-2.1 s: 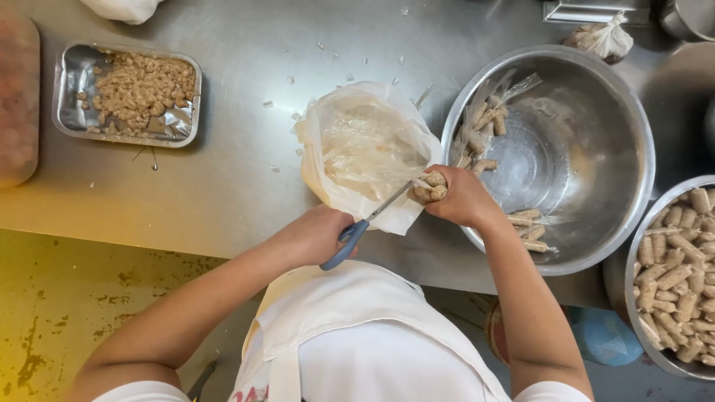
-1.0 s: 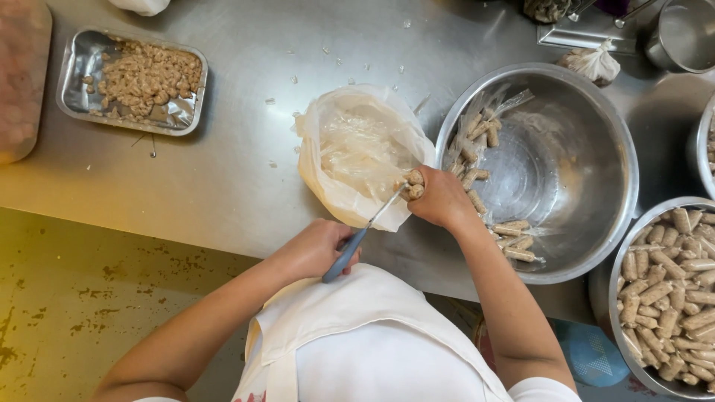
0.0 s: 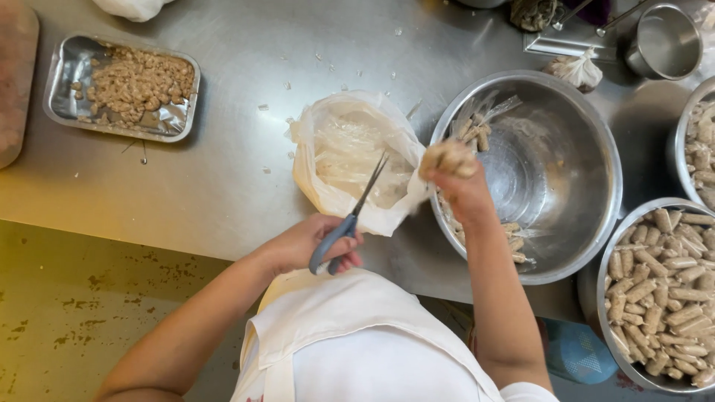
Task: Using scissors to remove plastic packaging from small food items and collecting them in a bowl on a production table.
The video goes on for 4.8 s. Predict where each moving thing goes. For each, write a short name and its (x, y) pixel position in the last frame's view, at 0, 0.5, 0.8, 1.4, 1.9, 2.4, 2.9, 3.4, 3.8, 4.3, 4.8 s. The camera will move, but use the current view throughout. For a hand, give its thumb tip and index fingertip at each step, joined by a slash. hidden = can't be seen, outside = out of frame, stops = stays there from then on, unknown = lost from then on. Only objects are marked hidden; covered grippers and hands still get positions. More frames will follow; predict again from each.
blue-handled scissors: (352, 218) (394, 242) (390, 237) (377, 233) (376, 231) (367, 227) (367, 233) (364, 228) (352, 221) (364, 188) (278, 172)
bunch of small sausages: (449, 160) (459, 157) (456, 161) (450, 163) (434, 170) (423, 176) (431, 170) (428, 169) (424, 181) (713, 294) hidden
left hand: (357, 242)/(359, 246) (398, 266)/(395, 280) (396, 260)/(392, 273) (383, 256)/(380, 265) (383, 251)/(381, 262) (375, 242)/(374, 255) (375, 255)/(376, 265) (369, 252)/(373, 262) (360, 231)/(361, 243) (375, 202)/(374, 212) (299, 169)/(275, 154)
right hand: (428, 171)/(442, 175) (452, 156)/(469, 136) (449, 159)/(465, 143) (447, 158)/(447, 141) (431, 164)/(431, 147) (416, 167)/(418, 155) (426, 160)/(432, 150) (420, 157)/(427, 151) (422, 163)/(441, 157) (689, 276)/outside (465, 228)/(474, 207)

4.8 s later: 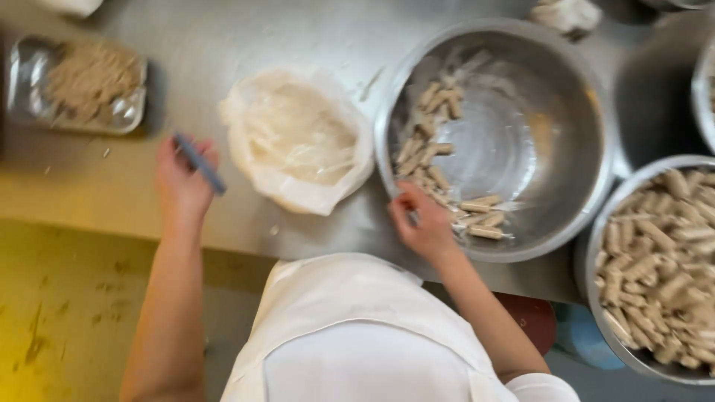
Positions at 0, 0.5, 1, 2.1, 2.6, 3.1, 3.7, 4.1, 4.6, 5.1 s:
blue-handled scissors: (195, 160) (217, 103) (186, 98) (194, 142) (266, 150) (261, 150) (297, 153) (296, 193) (314, 211) (285, 215)
white plastic bag of scraps: (297, 140) (297, 143) (281, 145) (299, 143) stops
bunch of small sausages: hidden hidden hidden (488, 111) (475, 132) (427, 158) (459, 78) (469, 114) (396, 154) (351, 158)
left hand: (217, 155)/(192, 141) (235, 132)/(216, 107) (203, 127)/(183, 100) (226, 161)/(206, 136) (288, 170)/(275, 144) (282, 169)/(268, 143) (306, 172)/(296, 145) (309, 222)/(296, 201) (314, 239)/(304, 231) (281, 242)/(276, 235)
right hand: (401, 208)/(408, 184) (277, 152)/(256, 134) (302, 140)/(290, 130) (470, 126)/(481, 118) (466, 148)/(471, 138) (433, 168)/(435, 150) (456, 90)/(463, 67) (452, 133)/(473, 116) (383, 183)/(387, 148) (347, 181)/(349, 152)

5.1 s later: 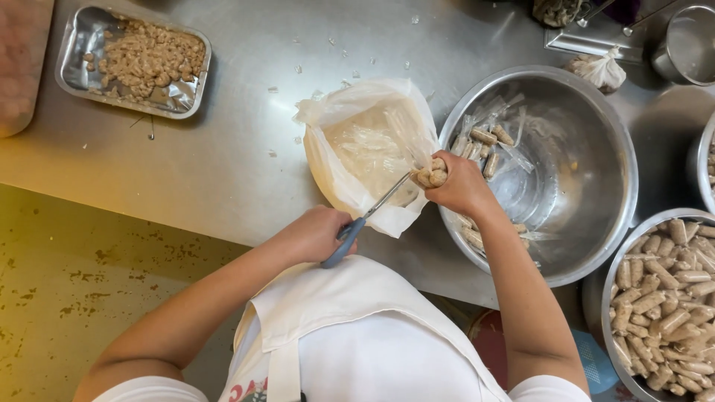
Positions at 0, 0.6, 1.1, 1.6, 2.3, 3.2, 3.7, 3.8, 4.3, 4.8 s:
blue-handled scissors: (361, 221) (362, 217) (355, 214) (350, 209) (392, 220) (387, 219) (383, 218) (383, 218) (380, 217) (369, 208)
bunch of small sausages: (431, 174) (418, 174) (416, 174) (416, 175) (460, 140) (461, 147) (454, 146) (452, 147) (444, 153) (435, 157)
left hand: (358, 247)/(347, 239) (362, 241)/(351, 235) (354, 245)/(351, 243) (353, 231)/(350, 235) (400, 241)/(396, 255) (394, 239)/(391, 252) (389, 239)/(386, 250) (390, 241)/(387, 251) (385, 239)/(384, 248) (376, 230)/(374, 241)
right hand: (426, 196)/(428, 168) (423, 190)/(422, 168) (429, 179)/(423, 165) (423, 180)/(419, 163) (454, 133)/(457, 115) (461, 136)/(459, 121) (448, 133)/(454, 129) (443, 133)/(451, 129) (435, 139)/(447, 134) (429, 149)/(439, 145)

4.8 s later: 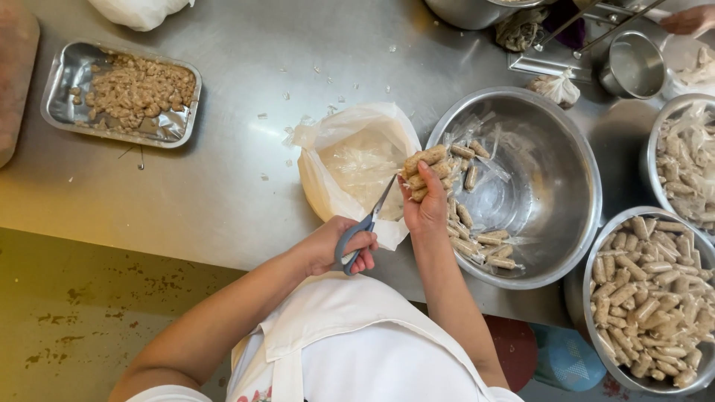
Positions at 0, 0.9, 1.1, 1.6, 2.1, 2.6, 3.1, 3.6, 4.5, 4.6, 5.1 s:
blue-handled scissors: (370, 221) (340, 232) (324, 226) (338, 204) (467, 208) (487, 229) (441, 213) (434, 215) (445, 225) (440, 220) (413, 227)
bunch of small sausages: (426, 171) (409, 169) (400, 168) (534, 239) (690, 305) hidden hidden hidden hidden hidden hidden
bunch of small sausages: hidden hidden hidden hidden hidden hidden hidden (482, 175) (506, 212) (542, 198) (481, 141)
left hand: (378, 241)/(376, 252) (341, 260)/(339, 261) (327, 247)/(326, 253) (351, 230)/(352, 225) (478, 228)/(470, 227) (504, 235)/(495, 231) (455, 235)/(451, 224) (450, 236)/(444, 224) (460, 242)/(451, 232) (454, 240)/(446, 230) (431, 243)/(423, 234)
right hand: (420, 164)/(428, 159) (413, 159)/(414, 153) (400, 159)/(404, 153) (537, 230)/(543, 244) (688, 278)/(701, 284) (678, 266)/(711, 273) (489, 230)/(485, 223) (482, 191)/(489, 182) (508, 221)/(505, 206) (530, 203)/(528, 192) (481, 150)/(489, 139)

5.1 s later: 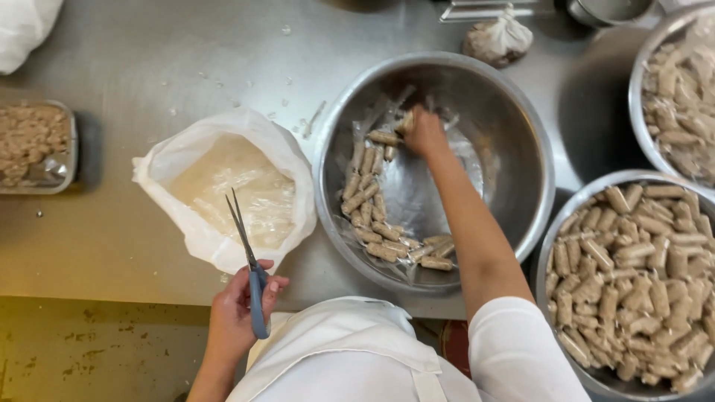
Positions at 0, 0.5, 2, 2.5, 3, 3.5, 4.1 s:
blue-handled scissors: (254, 268) (285, 265) (187, 281) (188, 273) (190, 283) (167, 291) (191, 301)
bunch of small sausages: (407, 122) (361, 168) (275, 195) (258, 208) (257, 211) (246, 228) (263, 175)
left hand: (276, 284)/(274, 271) (291, 298)/(281, 280) (188, 309)/(198, 310) (188, 301)/(199, 300) (190, 312)/(201, 310) (171, 314)/(176, 319) (195, 332)/(207, 337)
right hand: (410, 132)/(416, 118) (345, 197)/(353, 165) (277, 212)/(279, 190) (269, 216)/(258, 202) (262, 229)/(252, 208) (256, 240)/(247, 217) (257, 169)/(258, 146)

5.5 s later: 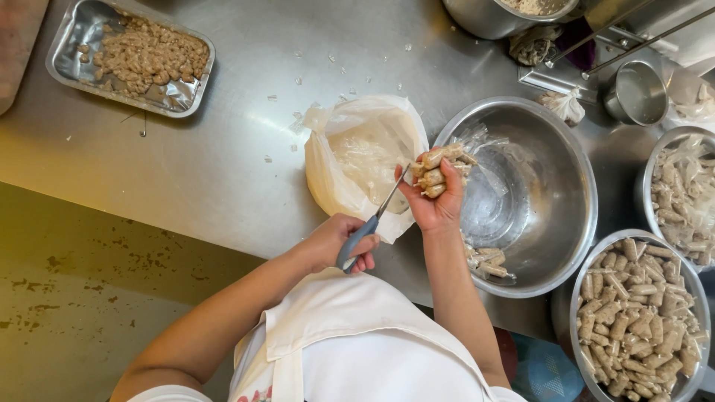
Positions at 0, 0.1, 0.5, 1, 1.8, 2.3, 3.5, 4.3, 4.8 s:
blue-handled scissors: (373, 221) (373, 223) (368, 232) (364, 225) (361, 218) (409, 213) (403, 206) (405, 223) (408, 229)
bunch of small sausages: (439, 170) (435, 172) (429, 170) (425, 176) (493, 198) (640, 271) hidden hidden hidden
bunch of small sausages: hidden hidden hidden hidden hidden hidden (462, 195) (459, 227) (488, 202)
left hand: (379, 245)/(376, 250) (380, 244)/(376, 252) (375, 253)/(373, 259) (369, 244)/(370, 252) (370, 235)/(369, 243) (416, 230)/(412, 236) (413, 223)/(409, 227) (417, 241)/(408, 237) (421, 249)/(409, 243)
right hand: (443, 161)/(438, 152) (438, 162)/(433, 154) (434, 161)/(429, 154) (419, 163)/(423, 171) (491, 193)/(505, 190) (614, 251)/(639, 252) (462, 208)/(462, 193) (454, 244)/(458, 229) (477, 213)/(486, 204)

